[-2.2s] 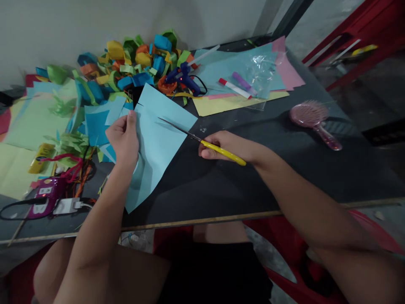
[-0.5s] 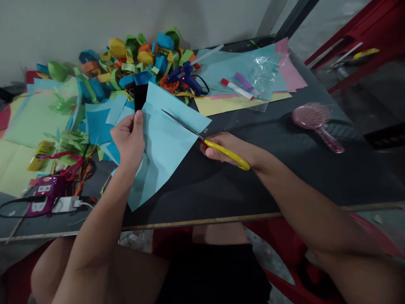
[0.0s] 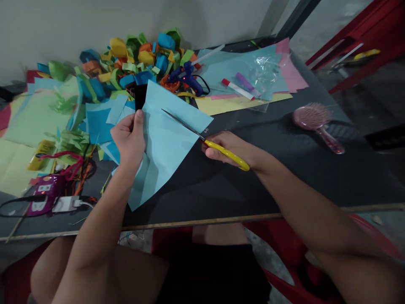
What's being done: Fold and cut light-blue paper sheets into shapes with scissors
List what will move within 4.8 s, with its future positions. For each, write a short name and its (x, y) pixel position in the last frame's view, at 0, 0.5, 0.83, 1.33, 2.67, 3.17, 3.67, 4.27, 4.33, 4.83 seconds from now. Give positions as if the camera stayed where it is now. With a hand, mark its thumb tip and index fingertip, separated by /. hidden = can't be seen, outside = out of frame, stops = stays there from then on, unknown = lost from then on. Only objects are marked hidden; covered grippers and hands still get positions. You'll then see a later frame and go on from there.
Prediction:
light-blue paper sheet: (166, 141) (164, 141) (164, 141) (164, 142) (171, 155) (174, 157) (172, 156) (163, 160) stops
scissors with yellow and red handles: (204, 140) (204, 140) (204, 140) (203, 140) (209, 146) (211, 145) (209, 141) (206, 135) (207, 136) (204, 141)
left hand: (144, 108)/(136, 135) (145, 108)/(139, 131) (146, 108)/(137, 134) (145, 108)/(136, 132) (153, 113)/(151, 133) (156, 113)/(153, 133) (155, 113)/(149, 136) (152, 113)/(143, 138) stops
right hand: (204, 153)/(217, 156) (203, 152)/(215, 157) (199, 153)/(216, 157) (195, 155)/(221, 154) (196, 156)/(208, 158) (196, 154)/(207, 156) unknown

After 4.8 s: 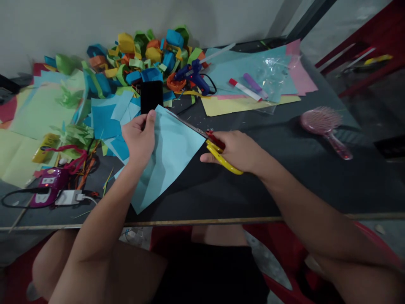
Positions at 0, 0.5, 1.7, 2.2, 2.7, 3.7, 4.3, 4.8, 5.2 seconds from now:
light-blue paper sheet: (166, 157) (167, 157) (178, 180) (171, 176) (171, 179) (171, 179) (170, 179) (170, 182) (170, 183)
scissors with yellow and red handles: (209, 140) (221, 117) (215, 128) (209, 130) stops
left hand: (157, 109)/(149, 132) (161, 109)/(156, 127) (183, 131)/(175, 137) (181, 129)/(175, 131) (181, 132)/(178, 132) (184, 133)/(177, 136) (184, 133)/(174, 139) (184, 135)/(177, 137) (184, 133)/(177, 135)
right hand: (195, 158)/(217, 150) (218, 121)/(210, 138) (202, 141)/(211, 138) (206, 143)/(214, 133) (213, 144)/(218, 137) (214, 143)/(223, 139) (215, 142)/(223, 140) (217, 141)/(224, 140) (218, 137)/(225, 138)

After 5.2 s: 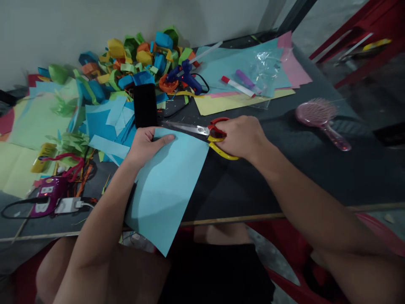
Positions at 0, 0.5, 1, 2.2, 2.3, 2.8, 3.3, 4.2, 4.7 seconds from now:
right hand: (213, 137)/(220, 138) (201, 152)/(207, 143) (202, 151)/(210, 143) (211, 147)/(219, 149) (213, 146)/(219, 150) (210, 147)/(218, 149) (211, 145)/(218, 146) (208, 144)/(219, 146) (205, 142)/(219, 144)

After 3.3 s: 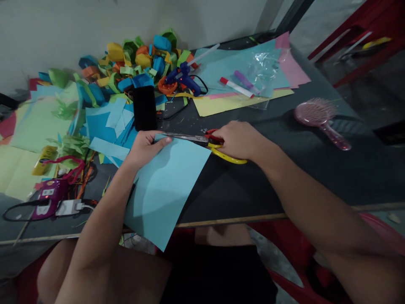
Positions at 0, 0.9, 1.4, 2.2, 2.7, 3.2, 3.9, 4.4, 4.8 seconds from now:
light-blue paper sheet: (166, 187) (167, 189) (165, 190) (172, 169) (184, 134) (190, 157) (184, 129) (191, 124) (183, 103)
scissors with yellow and red handles: (206, 139) (206, 139) (207, 135) (220, 125) (233, 114) stops
left hand: (175, 138)/(168, 147) (175, 138)/(169, 146) (173, 138)/(172, 140) (151, 120)/(151, 121) (173, 138)/(172, 138) (168, 139)/(172, 132) (167, 130)/(167, 137) (152, 125)/(184, 132) (132, 120)/(137, 95)
right hand: (210, 146)/(217, 147) (208, 145)/(218, 147) (204, 143)/(218, 145) (204, 122)/(202, 122) (198, 129)/(196, 131) (198, 133)/(189, 126) (198, 124)/(199, 133) (208, 120)/(198, 114) (216, 109)/(212, 90)

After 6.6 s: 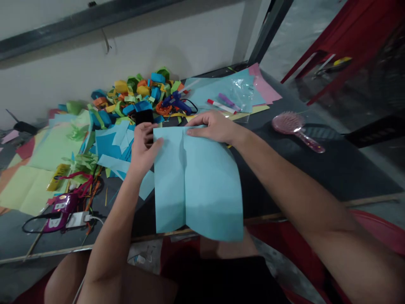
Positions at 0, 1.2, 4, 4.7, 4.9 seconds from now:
light-blue paper sheet: (196, 182) (191, 193) (160, 187) (187, 190) (181, 198)
left hand: (165, 138)/(158, 126) (179, 145)/(180, 142) (150, 134)/(171, 130) (180, 150)/(173, 151) (184, 156)/(180, 151)
right hand: (184, 134)/(184, 133) (185, 144)/(185, 147) (181, 152)/(181, 146) (190, 146)/(187, 135) (186, 145)/(183, 135)

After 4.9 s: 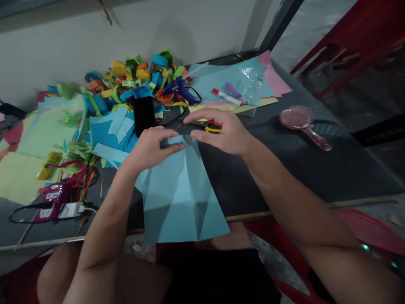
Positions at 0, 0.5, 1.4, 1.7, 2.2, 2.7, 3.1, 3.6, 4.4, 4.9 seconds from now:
light-blue paper sheet: (180, 193) (183, 196) (185, 196) (189, 196) (182, 200) (180, 197) (177, 195) (181, 206) (185, 190) (184, 190)
left hand: (186, 147)/(181, 142) (187, 142)/(184, 144) (186, 144)/(187, 146) (188, 144)/(188, 147) (188, 139)/(187, 142) (188, 139)/(186, 142) (191, 138)/(186, 140) (171, 142)/(161, 152) (162, 140)/(151, 150) (161, 139)/(155, 150)
right hand: (189, 136)/(186, 124) (187, 142)/(188, 145) (192, 144)/(193, 148) (193, 144)/(196, 147) (191, 140)/(191, 144) (190, 140)/(191, 144) (190, 135)/(190, 143) (188, 143)/(193, 146) (185, 137)/(188, 139) (186, 136)/(188, 139)

